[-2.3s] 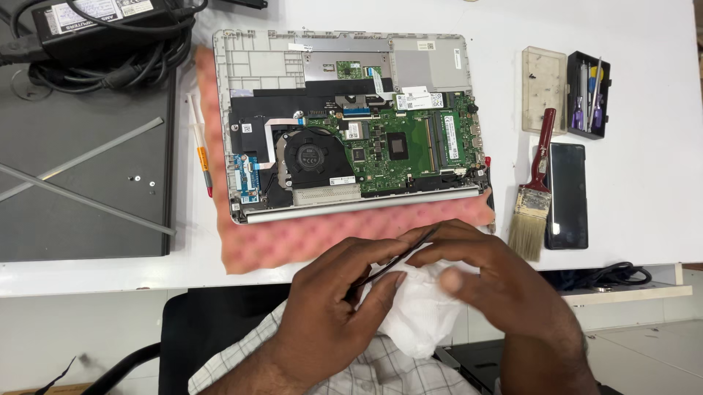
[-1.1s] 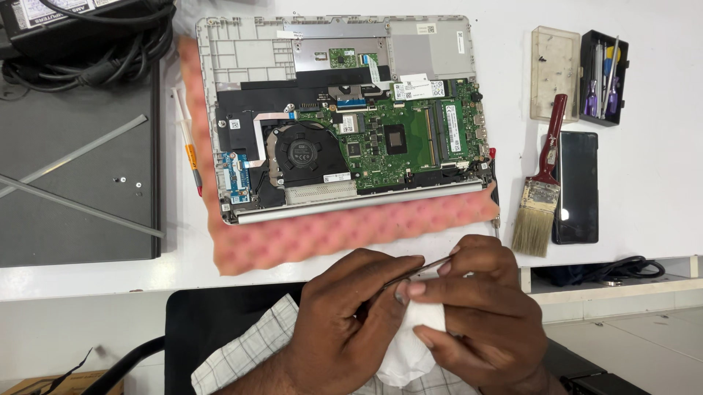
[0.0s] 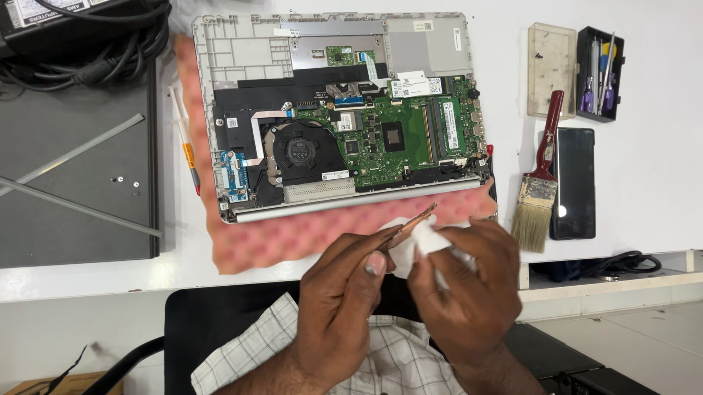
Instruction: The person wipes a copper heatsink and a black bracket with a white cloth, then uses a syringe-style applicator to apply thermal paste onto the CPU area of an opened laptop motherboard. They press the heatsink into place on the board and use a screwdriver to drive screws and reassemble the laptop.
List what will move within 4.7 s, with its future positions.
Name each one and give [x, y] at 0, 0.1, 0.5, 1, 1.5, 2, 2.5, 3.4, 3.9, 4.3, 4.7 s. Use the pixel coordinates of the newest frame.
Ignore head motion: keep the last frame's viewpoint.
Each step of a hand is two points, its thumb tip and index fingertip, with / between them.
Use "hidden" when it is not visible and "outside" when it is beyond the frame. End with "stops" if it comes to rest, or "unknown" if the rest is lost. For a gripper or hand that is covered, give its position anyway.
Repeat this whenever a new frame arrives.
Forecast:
white cloth: [426, 244] [426, 243] [413, 248] [406, 259] [405, 261] [418, 244] [426, 256] [429, 255] [432, 251] [413, 259] [424, 248]
left hand: [375, 260]/[395, 231] [379, 259]/[398, 233] [374, 257]/[395, 230] [376, 257]/[399, 233] [377, 255]/[402, 230] [379, 255]/[399, 230] [388, 269]/[402, 235] [362, 258]/[397, 237] [365, 259]/[397, 238] [364, 260]/[398, 238] [370, 258]/[402, 234]
right hand: [418, 250]/[428, 244] [421, 250]/[429, 243] [411, 257]/[418, 247] [398, 272]/[403, 263] [401, 278]/[407, 269] [418, 258]/[424, 256] [432, 259]/[437, 252] [423, 261]/[432, 252] [429, 260]/[437, 251] [412, 274]/[413, 267] [420, 263]/[424, 254]

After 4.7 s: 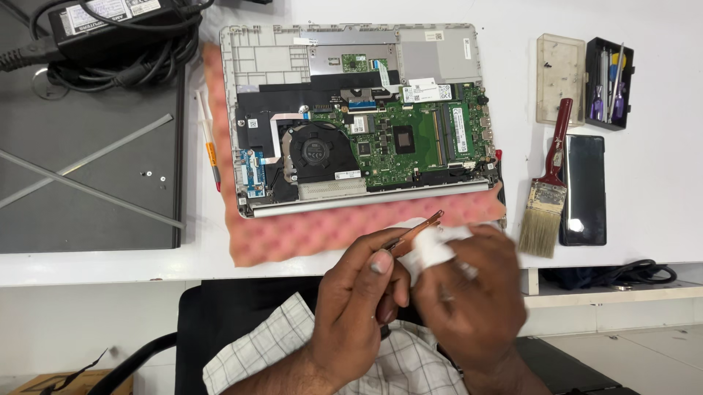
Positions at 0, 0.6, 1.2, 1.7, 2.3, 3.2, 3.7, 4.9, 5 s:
white cloth: [432, 250] [431, 246] [411, 261] [410, 257] [419, 252] [501, 260] [455, 309] [425, 265] [415, 270]
right hand: [428, 265]/[432, 256] [434, 253]/[435, 243] [420, 280]/[423, 274] [415, 273]/[421, 270] [425, 265]/[430, 264] [537, 253]/[552, 235] [474, 299]/[489, 299] [426, 272]/[425, 265] [421, 280]/[421, 274]

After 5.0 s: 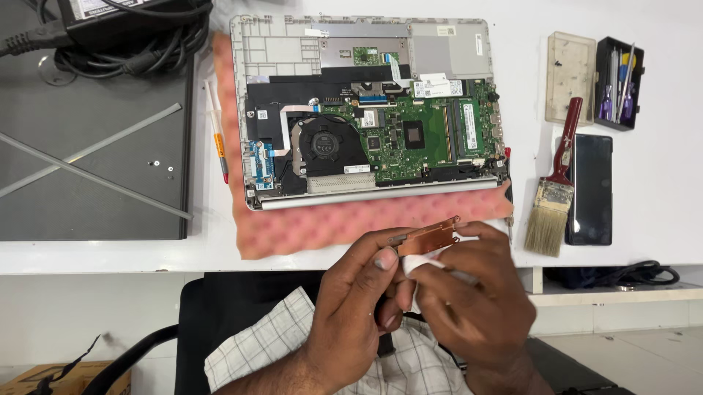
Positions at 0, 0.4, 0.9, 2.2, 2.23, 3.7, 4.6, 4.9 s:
white cloth: [421, 267] [437, 270] [437, 280] [439, 292] [437, 292] [421, 275] [424, 262] [417, 263]
left hand: [383, 254]/[420, 241] [381, 257]/[418, 239] [380, 260]/[415, 239] [372, 256]/[410, 238] [373, 258]/[410, 238] [370, 259]/[400, 237] [382, 268]/[406, 244] [375, 261]/[403, 238]
right hand: [426, 276]/[427, 270] [457, 259]/[458, 251] [463, 271]/[465, 258] [460, 270]/[462, 258] [457, 270]/[459, 259] [442, 262]/[438, 243] [434, 261]/[432, 256] [422, 265]/[426, 264]

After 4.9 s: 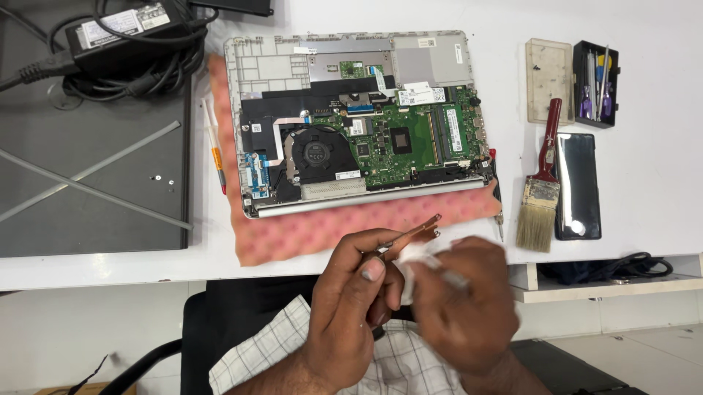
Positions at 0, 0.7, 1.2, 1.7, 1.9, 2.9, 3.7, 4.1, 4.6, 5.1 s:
copper and black heatsink: [401, 242] [404, 244] [403, 244] [403, 248] [398, 246] [413, 269] [432, 323] [401, 254] [381, 232] [369, 227]
white cloth: [412, 263] [423, 274] [423, 259] [419, 274] [412, 279] [439, 300] [470, 274] [461, 291] [414, 313] [419, 306]
left hand: [371, 263]/[398, 240] [369, 258]/[400, 238] [375, 260]/[407, 243] [367, 264]/[400, 245] [362, 262]/[394, 240] [390, 286]/[392, 220] [408, 354]/[434, 243] [401, 280]/[382, 198] [391, 263]/[353, 186] [382, 260]/[334, 184]
right hand: [417, 265]/[420, 263] [446, 264]/[441, 249] [425, 270]/[417, 251] [436, 263]/[437, 246] [432, 270]/[429, 251] [463, 278]/[464, 270] [491, 279]/[492, 257] [481, 277]/[477, 261] [417, 335]/[402, 326] [435, 309]/[426, 306]

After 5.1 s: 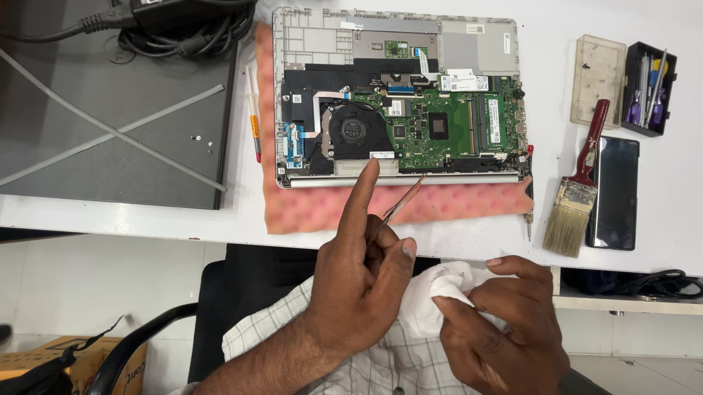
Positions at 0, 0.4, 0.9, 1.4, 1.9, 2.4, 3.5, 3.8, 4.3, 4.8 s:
copper and black heatsink: [393, 212] [393, 217] [393, 209] [387, 201] [372, 210] [368, 217] [392, 254] [394, 254] [390, 255] [388, 268]
white cloth: [435, 296] [438, 292] [428, 276] [414, 281] [498, 265] [672, 204] [459, 266] [479, 239] [457, 280] [530, 266]
left hand: [402, 247]/[363, 165] [411, 256]/[363, 169] [404, 243]/[367, 169] [395, 232]/[357, 159] [340, 209]/[386, 182] [336, 215]/[372, 208] [401, 267]/[406, 253] [406, 268]/[409, 253] [396, 269]/[402, 256] [381, 279]/[400, 256]
right hand: [450, 302]/[443, 296] [452, 300]/[441, 297] [437, 290]/[423, 279] [416, 301]/[401, 289] [531, 243]/[539, 236] [660, 199]/[665, 195] [480, 269]/[480, 266] [478, 256]/[478, 254] [451, 314]/[457, 308] [570, 269]/[563, 255]

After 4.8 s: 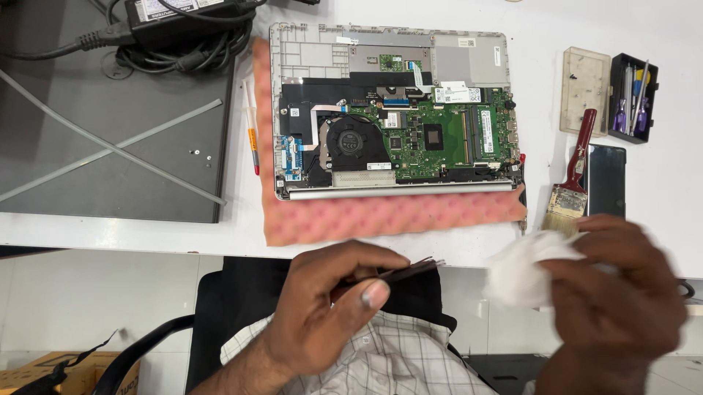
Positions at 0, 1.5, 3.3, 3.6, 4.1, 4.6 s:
copper and black heatsink: [387, 278] [378, 246] [160, 133] [135, 118] [132, 140] hidden
white cloth: [525, 271] [661, 102] [564, 253] [481, 281] [400, 260] [417, 286]
left hand: [380, 288]/[398, 265] [393, 269]/[376, 239] [177, 151]/[146, 110] [145, 145]/[131, 117] [372, 317]/[362, 271] [389, 308]/[406, 291]
right hand: [563, 274]/[556, 260] [695, 77]/outside [617, 210]/[614, 205] [522, 231]/[520, 225] [433, 235]/[442, 228] [428, 307]/[436, 290]

